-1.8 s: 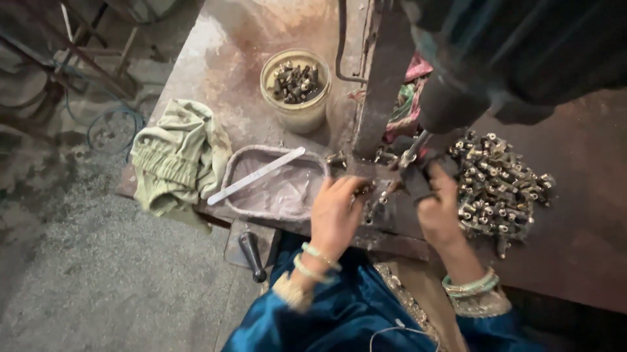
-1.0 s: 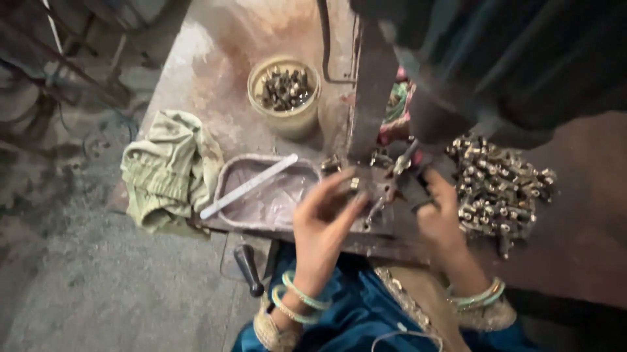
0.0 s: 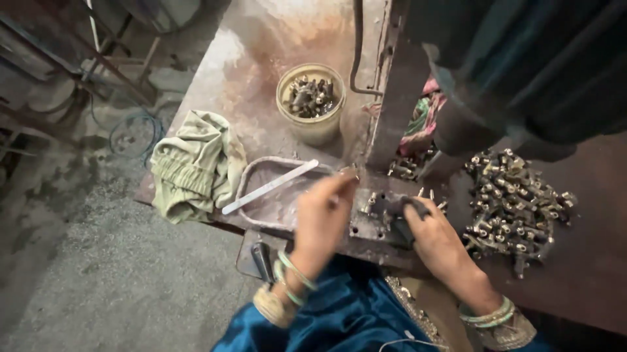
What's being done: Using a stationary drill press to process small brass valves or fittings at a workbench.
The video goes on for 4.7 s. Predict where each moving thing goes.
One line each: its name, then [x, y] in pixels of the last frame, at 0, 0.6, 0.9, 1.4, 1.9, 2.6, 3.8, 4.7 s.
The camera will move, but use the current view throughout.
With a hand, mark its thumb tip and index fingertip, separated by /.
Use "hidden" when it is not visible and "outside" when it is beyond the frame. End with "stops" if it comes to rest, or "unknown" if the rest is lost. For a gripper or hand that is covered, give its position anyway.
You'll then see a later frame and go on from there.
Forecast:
black padded clamping pliers: [398, 215] [410, 201] [399, 194] [413, 183] [422, 182] [424, 183] [416, 196] [422, 189]
small brass valve: [372, 204] [410, 178] [396, 178] [419, 173] [428, 177] [422, 177] [398, 181] [410, 176]
small brass valve: hidden hidden hidden hidden [420, 232] [384, 217] stops
left hand: [351, 189]/[352, 175] [383, 205]/[386, 184] [443, 233]/[454, 227] [428, 232]/[427, 220] [409, 250]/[415, 224] [429, 226]/[431, 221] [348, 248]/[347, 239] [368, 215]/[364, 203]
right hand: [422, 235]/[407, 207] [417, 208]/[418, 187] [409, 212]/[419, 182] [415, 197]/[402, 172] [439, 196]/[405, 170] [431, 195]/[408, 170] [413, 207]/[407, 181] [426, 209]/[425, 182]

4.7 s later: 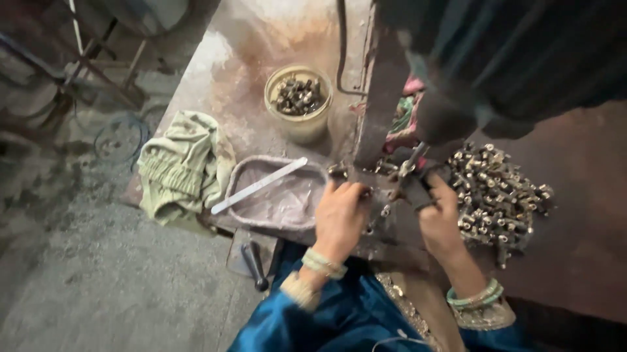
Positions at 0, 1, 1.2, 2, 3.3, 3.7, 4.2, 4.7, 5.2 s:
black padded clamping pliers: [416, 184] [420, 189] [420, 188] [397, 238] [398, 186] [407, 174] [413, 177] [411, 177] [423, 190]
small brass valve: [407, 168] [408, 168] [382, 156] [358, 201] hidden hidden hidden hidden hidden
small brass valve: [384, 212] [384, 212] [384, 212] [384, 212] [390, 172] [399, 163] [407, 167] [403, 166] [411, 173]
small brass valve: hidden hidden hidden hidden hidden [395, 256] [387, 208] [374, 218] [374, 218]
left hand: [363, 208]/[359, 196] [387, 182]/[390, 163] [373, 174]/[380, 152] [354, 208]/[353, 195] [451, 181]/[452, 170] [397, 260]/[401, 248] [379, 234]/[400, 211] [421, 225]/[421, 222] [309, 220]/[314, 213]
right hand: [419, 203]/[419, 177] [420, 202]/[411, 172] [416, 192]/[411, 174] [419, 252]/[405, 225] [401, 202]/[401, 175] [411, 185]/[390, 165] [418, 187]/[398, 166] [414, 191]/[398, 171] [418, 205]/[422, 182]

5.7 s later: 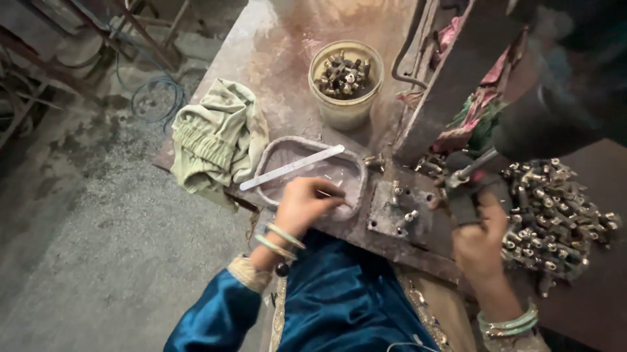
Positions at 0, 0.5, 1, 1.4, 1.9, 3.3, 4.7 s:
black padded clamping pliers: [465, 194] [461, 187] [458, 185] [456, 183] [457, 189] [445, 186] [453, 175]
small brass valve: [458, 178] [456, 167] [454, 167] [452, 164] [452, 170] hidden hidden
small brass valve: [409, 218] [409, 218] [409, 218] [409, 218] [409, 218] [452, 164] [444, 163]
left hand: [337, 201]/[339, 192] [383, 239]/[384, 227] [400, 189]/[387, 177] [394, 201]/[387, 183] [415, 195]/[409, 160] [447, 178]/[442, 155] [417, 240]/[445, 223]
right hand: [455, 208]/[454, 178] [456, 198]/[457, 169] [451, 195]/[452, 168] [450, 196]/[451, 170] [456, 195]/[458, 176] [438, 193]/[441, 176] [451, 183]/[439, 162]

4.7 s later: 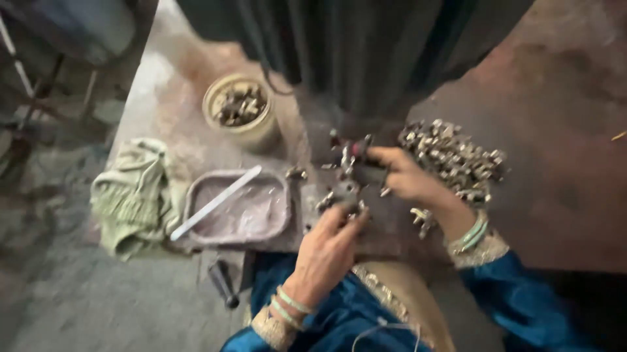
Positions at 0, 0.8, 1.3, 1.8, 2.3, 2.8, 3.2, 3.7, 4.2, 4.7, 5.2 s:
black padded clamping pliers: [365, 166] [364, 167] [363, 168] [376, 174] [371, 182] [368, 180] [370, 173] [369, 173] [371, 173] [377, 184] [377, 228]
small brass valve: [347, 159] [347, 161] [347, 161] [363, 159] [358, 169] [356, 165] [358, 158] [358, 158] [360, 156] [358, 169] [338, 221]
small brass valve: [357, 209] [357, 205] [340, 210] stops
left hand: [349, 235]/[366, 213] [344, 239]/[360, 210] [369, 209]/[368, 200] [283, 242]/[279, 233] [276, 231]/[278, 227] [321, 240]/[321, 229] [334, 234]/[329, 221] [326, 212]/[329, 186] [324, 224]/[317, 203] [340, 205]/[353, 179] [340, 231]/[339, 215]
right hand: [366, 174]/[351, 159] [372, 174]/[352, 153] [376, 182]/[354, 159] [384, 188]/[382, 165] [365, 191]/[353, 166] [370, 188]/[358, 166] [372, 186]/[367, 157] [367, 176]/[358, 158] [371, 185]/[362, 159] [375, 194]/[360, 171] [397, 242]/[378, 215]

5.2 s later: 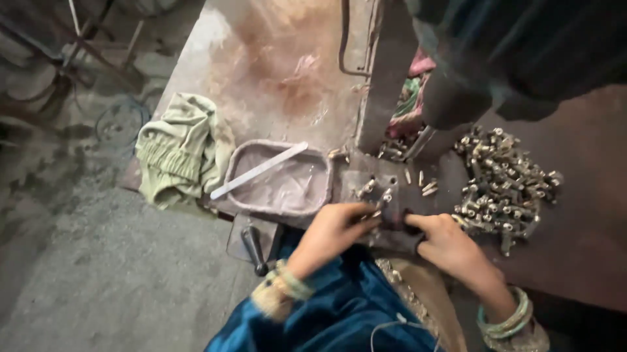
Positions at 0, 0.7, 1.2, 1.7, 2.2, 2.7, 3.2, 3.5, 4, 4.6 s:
black padded clamping pliers: [404, 228] [406, 188] [410, 178] [391, 175] [410, 167] [415, 166] [419, 170] [420, 167] [420, 164] [413, 166]
small brass valve: [386, 198] [391, 175] [396, 166] [381, 163] [398, 157] [404, 157] [408, 159] [409, 156] [409, 154] [401, 154]
small brass valve: hidden hidden hidden hidden [416, 269] [396, 203] [404, 216] [421, 217] [393, 208] [371, 208]
left hand: [373, 223]/[375, 207] [391, 186]/[386, 165] [386, 210]/[392, 198] [437, 192]/[453, 177] [405, 255]/[414, 261] [390, 241]/[415, 214] [392, 244]/[414, 219] [396, 229]/[410, 211] [382, 232]/[400, 211] [425, 226]/[429, 217]
right hand: [422, 245]/[406, 215] [407, 211]/[407, 177] [408, 180]/[403, 163] [399, 192]/[406, 165] [416, 181]/[391, 160] [423, 176]/[402, 155] [419, 172]/[401, 153] [418, 175]/[400, 157] [414, 177]/[397, 159] [410, 177]/[398, 154]

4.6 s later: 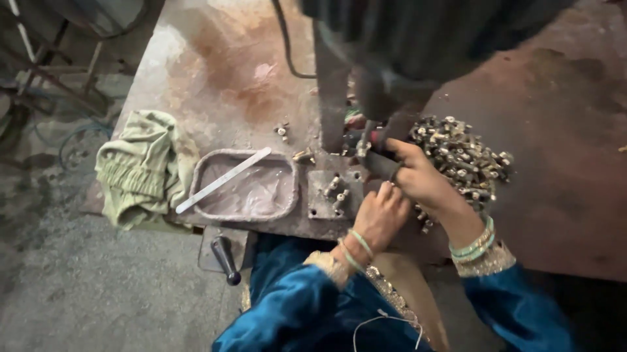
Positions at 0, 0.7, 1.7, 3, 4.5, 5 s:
black padded clamping pliers: [378, 156] [380, 169] [379, 163] [385, 169] [383, 220] [392, 224]
round yellowish plastic jar: hidden hidden [254, 78] [254, 78] [254, 78] [267, 95]
left hand: [397, 214]/[400, 204] [284, 215]/[285, 211] [335, 221]/[329, 211] [332, 166]/[317, 150] [271, 108]/[268, 98] [261, 120]/[267, 115]
right hand: [376, 168]/[364, 147] [379, 186]/[372, 149] [382, 176]/[381, 143] [380, 173]/[373, 151] [396, 242]/[389, 213] [395, 242]/[393, 218]

